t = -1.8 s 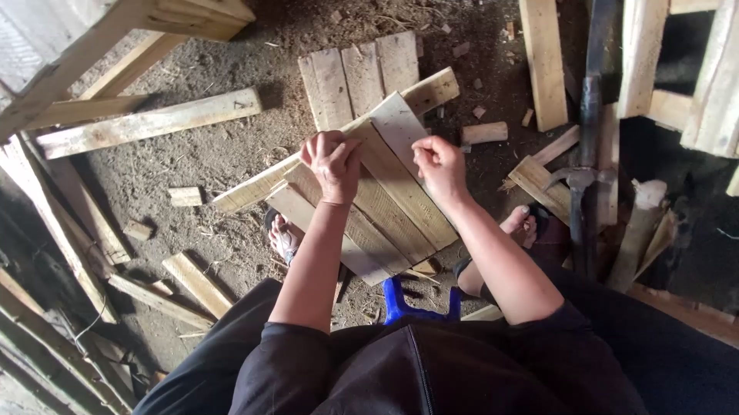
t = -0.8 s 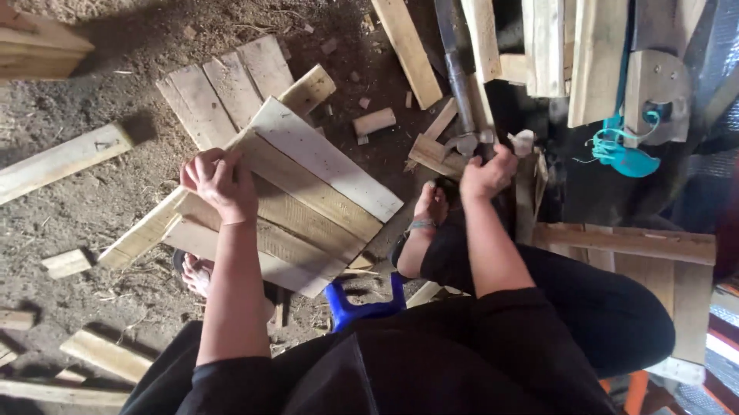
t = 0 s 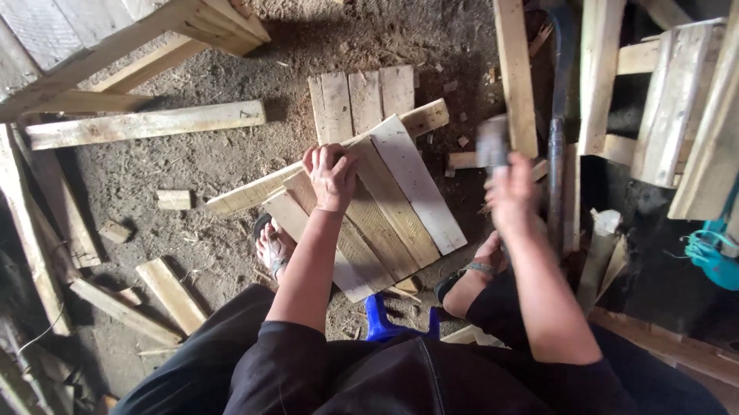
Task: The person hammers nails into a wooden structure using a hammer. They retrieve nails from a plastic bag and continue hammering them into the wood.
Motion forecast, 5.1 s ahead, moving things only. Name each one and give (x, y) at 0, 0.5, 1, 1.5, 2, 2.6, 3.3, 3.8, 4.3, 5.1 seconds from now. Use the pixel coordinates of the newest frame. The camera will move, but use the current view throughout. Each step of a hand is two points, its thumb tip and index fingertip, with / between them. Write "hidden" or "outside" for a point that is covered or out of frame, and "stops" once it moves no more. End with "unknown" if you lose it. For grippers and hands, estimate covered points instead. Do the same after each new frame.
claw hammer with black handle: (501, 179) (370, 200) (352, 198) (367, 194) (370, 195) (350, 189) (335, 194) (364, 193) (342, 185) (345, 190)
five-slat wooden panel: (367, 207) (353, 214) (347, 216) (352, 214) (347, 217) (345, 215) (346, 214) stops
left hand: (357, 159)/(354, 159) (357, 162)/(352, 161) (354, 165)/(349, 163) (351, 174)/(340, 148) (358, 163)/(352, 157) (352, 164)/(349, 164) (350, 163)/(347, 162) (345, 170)/(336, 152) (356, 168)/(353, 162) (350, 166)/(341, 147)
right hand: (505, 168)/(511, 155) (392, 201)/(394, 197) (383, 196)/(387, 187) (398, 189)/(396, 191) (397, 191)/(397, 183) (385, 190)/(388, 194) (374, 195)/(378, 178) (399, 190)/(400, 192) (388, 185)/(391, 172) (388, 189)/(392, 175)

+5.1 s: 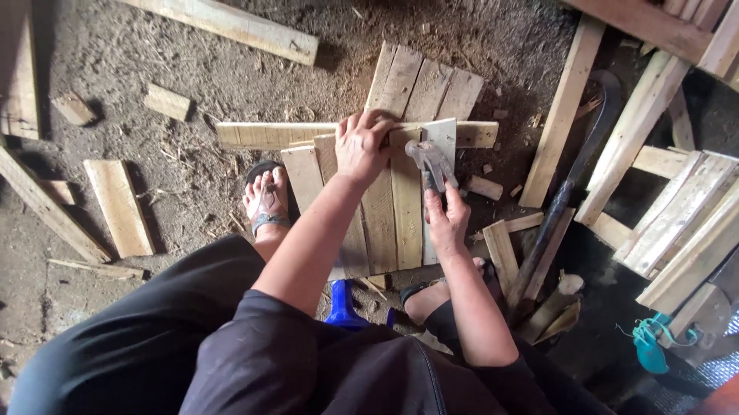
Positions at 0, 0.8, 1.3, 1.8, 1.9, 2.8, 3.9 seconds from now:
claw hammer with black handle: (434, 184) (424, 181) (434, 199) (433, 206) (433, 208) (437, 202) (416, 187)
right hand: (428, 191)/(434, 178) (414, 188)/(418, 180) (427, 203)/(435, 190) (411, 199)/(422, 175) (410, 204)/(421, 179) (412, 198)/(419, 174) (411, 188)/(414, 190)

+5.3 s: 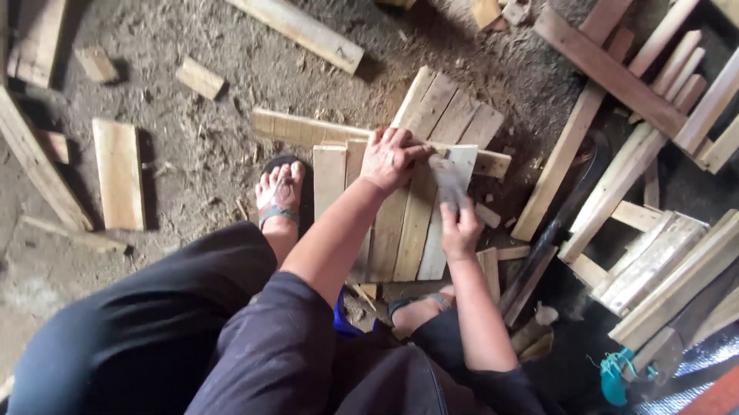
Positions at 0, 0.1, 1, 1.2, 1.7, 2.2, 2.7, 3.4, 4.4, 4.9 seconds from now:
claw hammer with black handle: (453, 198) (462, 216) (446, 200) (454, 199) (472, 216) (462, 232) (475, 242) (507, 230) (478, 244) (474, 234)
five-slat wooden panel: (390, 212) (393, 214) (391, 212) (391, 213) (393, 215) (380, 212) (392, 217) (398, 212) (432, 221) (424, 217)
left hand: (416, 167)/(426, 153) (414, 169)/(423, 154) (413, 171)/(423, 152) (415, 170)/(422, 152) (412, 178)/(427, 142) (327, 159)/(312, 170) (350, 161)/(337, 165) (441, 160)/(436, 153) (496, 184)/(488, 176) (388, 144)/(387, 128)
right hand: (445, 202)/(452, 195) (452, 218)/(455, 221) (437, 202)/(447, 192) (445, 200)/(454, 190) (455, 210)/(463, 218) (450, 228)/(460, 228) (465, 234)/(471, 229) (503, 216)/(506, 224) (483, 219)/(492, 226) (477, 216)/(490, 219)

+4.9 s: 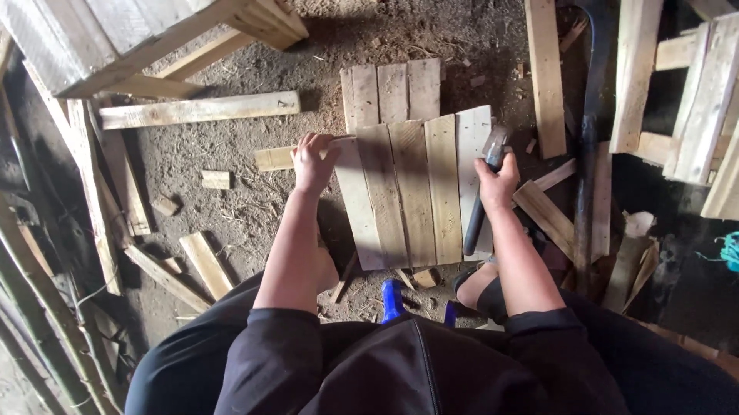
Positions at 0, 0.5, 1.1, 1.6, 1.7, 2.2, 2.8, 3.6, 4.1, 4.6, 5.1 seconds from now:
claw hammer with black handle: (486, 179) (485, 179) (487, 183) (491, 188) (488, 186) (488, 188) (517, 160) (593, 204) (466, 332) (414, 328) (434, 312)
five-slat wooden panel: (416, 190) (413, 192) (413, 198) (410, 206) (407, 206) (409, 205) (424, 166) (445, 190) (421, 202) (415, 217) (426, 217)
left hand: (340, 151)/(333, 139) (350, 150)/(345, 139) (343, 153)/(342, 145) (318, 155)/(335, 148) (321, 153)/(335, 156) (320, 176)/(326, 148) (319, 116)/(333, 109) (327, 181)/(321, 138) (371, 188)/(357, 162) (366, 199)/(351, 182) (372, 199)/(356, 184)
right hand: (479, 161)/(495, 156) (474, 159)/(489, 155) (478, 167)/(495, 156) (481, 169)/(496, 168) (477, 169)/(492, 168) (479, 168)/(494, 167) (509, 142)/(529, 124) (592, 184)/(632, 179) (436, 294)/(443, 296) (368, 288)/(382, 237) (391, 270)/(399, 248)

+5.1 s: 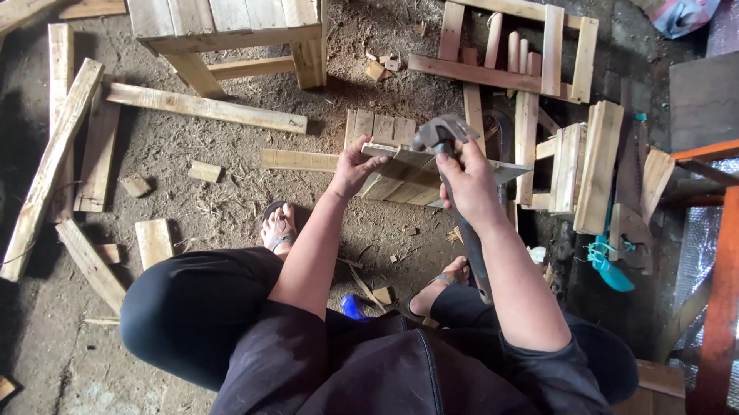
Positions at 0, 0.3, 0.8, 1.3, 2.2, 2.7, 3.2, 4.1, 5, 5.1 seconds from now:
claw hammer with black handle: (458, 190) (419, 168) (413, 162) (408, 160) (476, 232) (455, 233) (462, 226) (460, 222) (450, 214) (451, 211)
five-slat wooden panel: (430, 176) (435, 179) (437, 178) (437, 179) (411, 207) (400, 221) (387, 219) (390, 216) (394, 213) (392, 211)
left hand: (394, 159)/(384, 148) (395, 163)/(385, 151) (392, 165)/(381, 153) (392, 167)/(380, 158) (375, 165)/(362, 173) (355, 178)/(346, 184) (346, 178)/(340, 180) (359, 162)/(351, 165) (359, 156)/(347, 167) (361, 155)/(349, 166)
right hand: (440, 153)/(441, 148) (394, 148)/(401, 141) (383, 147)/(385, 139) (386, 149)/(384, 144) (474, 209)/(485, 210) (449, 199)/(464, 207) (450, 197)/(456, 198) (445, 187)/(453, 189) (443, 182)/(455, 185) (442, 178)/(455, 181)

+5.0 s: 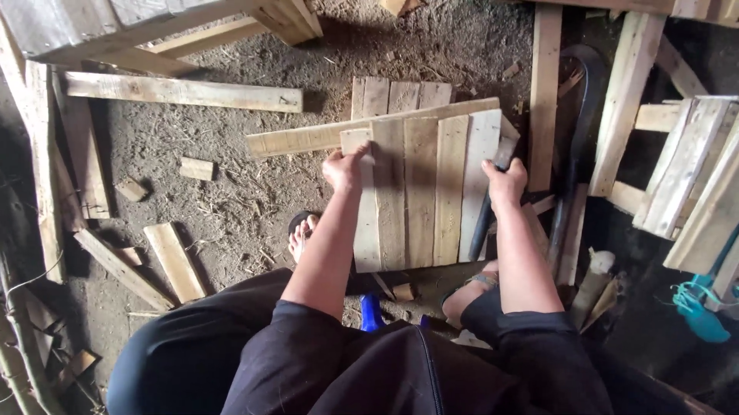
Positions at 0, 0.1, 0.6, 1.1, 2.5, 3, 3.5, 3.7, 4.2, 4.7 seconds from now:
claw hammer with black handle: (492, 190) (493, 189) (491, 177) (437, 101) (434, 222) (429, 219) stops
five-slat wooden panel: (420, 190) (417, 190) (413, 184) (416, 184) (411, 174) stops
left hand: (366, 144)/(353, 156) (369, 145)/(355, 159) (363, 136)/(351, 149) (363, 137)/(352, 152) (354, 147)/(353, 155) (362, 148)/(347, 154) (323, 150)/(308, 148) (314, 144)/(299, 139) (439, 188)/(440, 182) (409, 189)/(407, 189)
right hand: (483, 162)/(500, 164) (481, 160)/(499, 162) (479, 154)/(498, 155) (406, 97)/(403, 77) (425, 202)/(426, 205) (554, 198)/(560, 201) (484, 204)/(485, 201) (487, 202)/(487, 198) (468, 177)/(464, 180) (412, 187)/(414, 192)

